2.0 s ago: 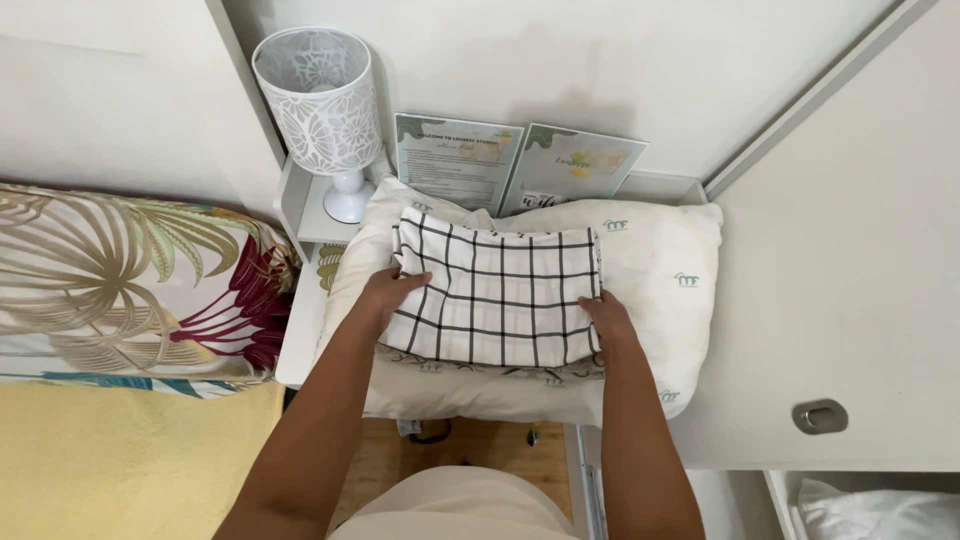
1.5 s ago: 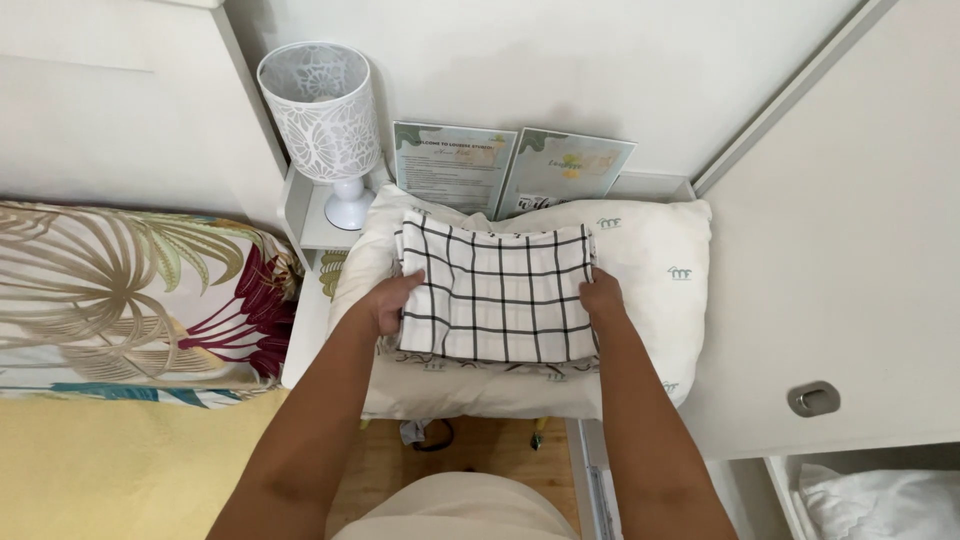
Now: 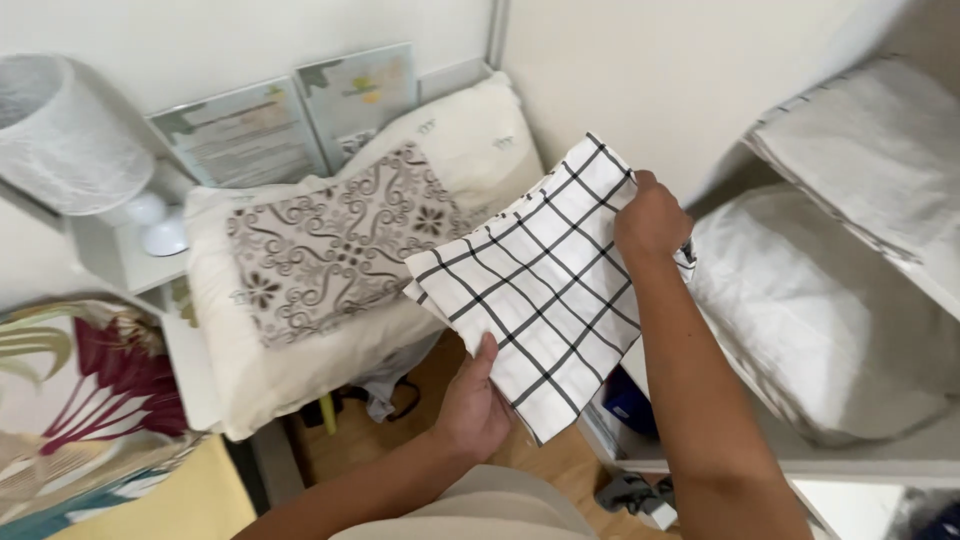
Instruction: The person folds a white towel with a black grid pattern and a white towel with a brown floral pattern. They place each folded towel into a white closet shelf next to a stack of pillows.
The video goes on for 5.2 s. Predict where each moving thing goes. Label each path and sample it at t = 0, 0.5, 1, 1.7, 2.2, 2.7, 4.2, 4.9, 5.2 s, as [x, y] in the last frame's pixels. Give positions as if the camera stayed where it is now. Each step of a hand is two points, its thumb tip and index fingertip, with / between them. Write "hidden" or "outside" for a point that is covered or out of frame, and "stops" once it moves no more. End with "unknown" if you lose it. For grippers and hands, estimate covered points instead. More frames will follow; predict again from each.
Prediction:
white towel with black grid pattern: [540, 285] [741, 280] [929, 191] [941, 94] [917, 85] outside outside [921, 106] [910, 116]
left hand: [485, 334]/[520, 321] [702, 345]/[744, 331] [919, 231]/[955, 219] [911, 120]/[938, 128] [876, 136]/[899, 136] [867, 120]/[878, 132] [914, 192]/[931, 176] outside outside
right hand: [641, 209]/[639, 178] [891, 178]/[891, 144] outside outside [905, 81]/[905, 61] [865, 178]/[877, 133] outside outside outside

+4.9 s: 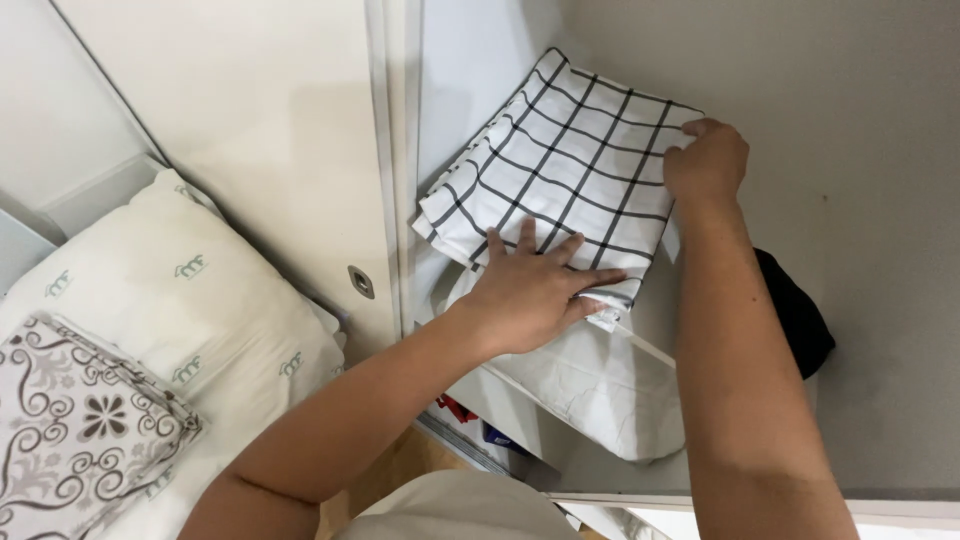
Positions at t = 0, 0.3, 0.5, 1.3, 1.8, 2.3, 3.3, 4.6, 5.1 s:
white towel with black grid pattern: [562, 172] [564, 176] [567, 181] [567, 184] [569, 189] [571, 181] [583, 189] [571, 207] [571, 207]
left hand: [603, 313]/[622, 274] [607, 311]/[635, 271] [600, 316]/[630, 280] [585, 324]/[589, 252] [556, 312]/[555, 215] [617, 341]/[630, 259] [583, 260]/[553, 186] [460, 304]/[465, 253] [413, 349]/[414, 303]
right hand: [674, 155]/[689, 133] [672, 146]/[700, 124] [675, 147]/[705, 123] [527, 131]/[549, 100] [552, 119]/[577, 92] [628, 132]/[663, 116] [593, 151]/[630, 132] [472, 308]/[483, 254] [410, 366]/[427, 305]

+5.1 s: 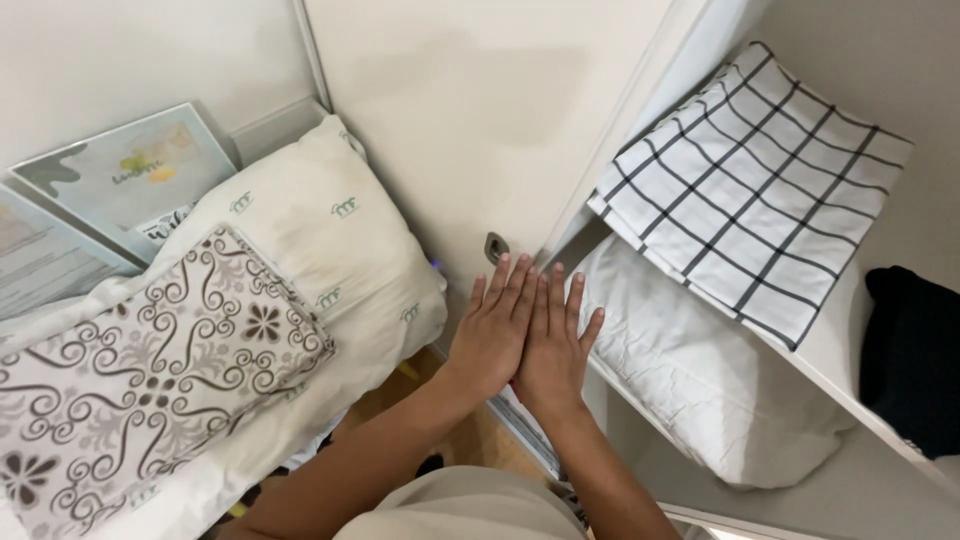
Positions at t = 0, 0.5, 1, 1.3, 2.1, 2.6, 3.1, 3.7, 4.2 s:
left hand: [525, 317]/[532, 272] [521, 362]/[520, 311] [459, 455]/[443, 406] [382, 479]/[354, 434] [216, 462]/[176, 420] [201, 432]/[162, 391] [255, 385]/[217, 352] [282, 373]/[256, 342] [281, 360]/[258, 324]
right hand: [518, 333]/[546, 277] [526, 369]/[538, 313] [474, 456]/[459, 400] [398, 474]/[371, 427] [236, 459]/[193, 413] [212, 455]/[175, 389] [263, 389]/[219, 347] [296, 373]/[265, 338] [297, 350]/[275, 316]

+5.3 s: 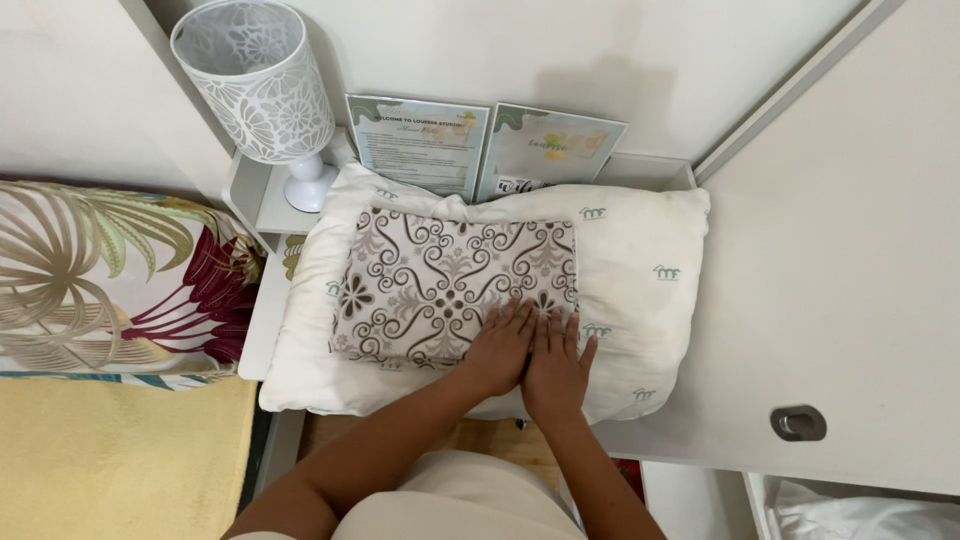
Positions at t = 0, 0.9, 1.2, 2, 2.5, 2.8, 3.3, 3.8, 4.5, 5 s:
white towel with brown floral pattern: [451, 297] [451, 297] [452, 285] [451, 283] [461, 287] [463, 293] [471, 291] [472, 289] [498, 326] [500, 432]
left hand: [530, 350]/[535, 311] [536, 350]/[535, 304] [527, 384]/[545, 370] [463, 320]/[460, 304] [360, 287]/[383, 261] [363, 247]/[396, 252] [414, 251]/[429, 262] [406, 250]/[434, 260] [424, 297]/[449, 299] [430, 382]/[459, 382]
right hand: [535, 356]/[546, 314] [546, 292]/[518, 278] [547, 278]/[515, 265] [590, 265]/[543, 245] [566, 285]/[561, 267] [558, 277]/[560, 259] [558, 279]/[563, 262] [563, 273]/[560, 255] [597, 295]/[594, 277] [606, 372]/[604, 352]

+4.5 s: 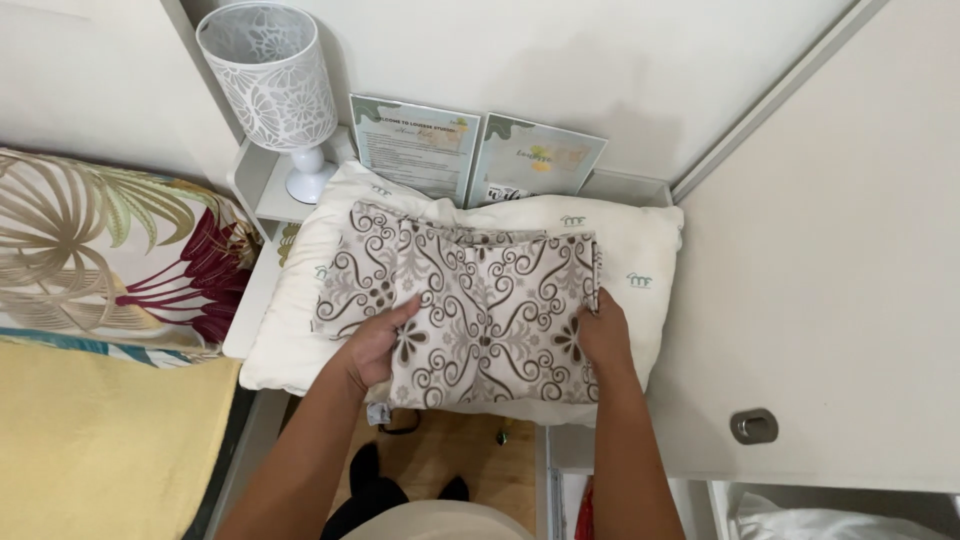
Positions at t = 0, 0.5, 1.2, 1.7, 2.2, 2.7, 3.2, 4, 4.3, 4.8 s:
white towel with brown floral pattern: [489, 327] [485, 430] outside outside outside hidden hidden outside outside outside
left hand: [417, 297]/[442, 302] [418, 378]/[446, 382] [413, 537]/[442, 533] outside outside outside outside outside outside outside
right hand: [584, 309]/[582, 291] [589, 382]/[588, 362] outside/[627, 535] outside outside outside outside outside outside outside

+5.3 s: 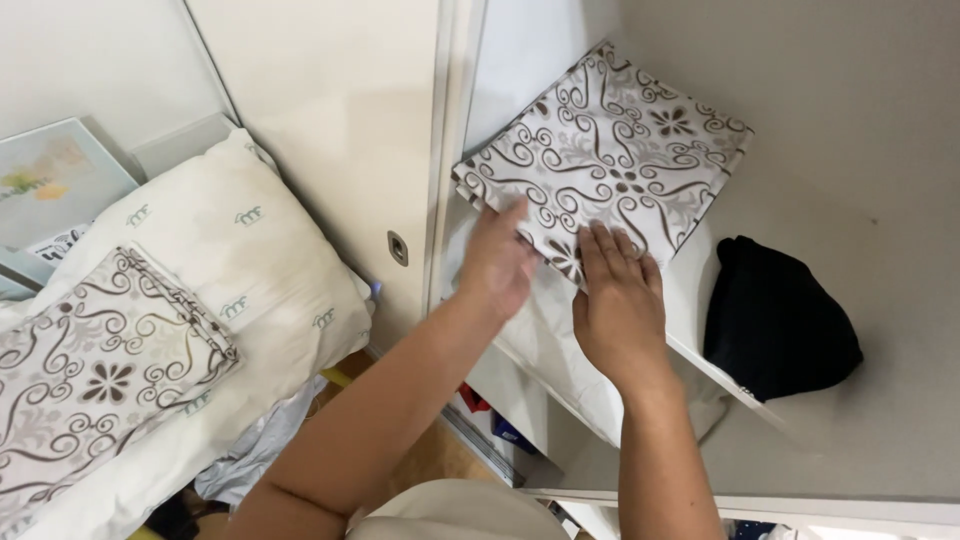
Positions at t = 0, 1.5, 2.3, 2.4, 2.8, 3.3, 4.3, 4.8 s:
white towel with brown floral pattern: [607, 168] [622, 175] [602, 179] [600, 180] [596, 185] [609, 198] [602, 215] [596, 220]
left hand: [522, 200]/[516, 177] [594, 192]/[598, 158] [619, 132]/[605, 93] [615, 125]/[598, 85] [611, 117]/[601, 81] [620, 113]/[618, 80] [631, 118]/[678, 94] [616, 93]/[617, 94]
right hand: [584, 295]/[586, 231] [593, 225]/[632, 193] [634, 160]/[677, 139] [636, 158]/[680, 137] [642, 159]/[685, 142] [667, 166]/[694, 148] [716, 126]/[723, 93] [704, 138]/[737, 114]

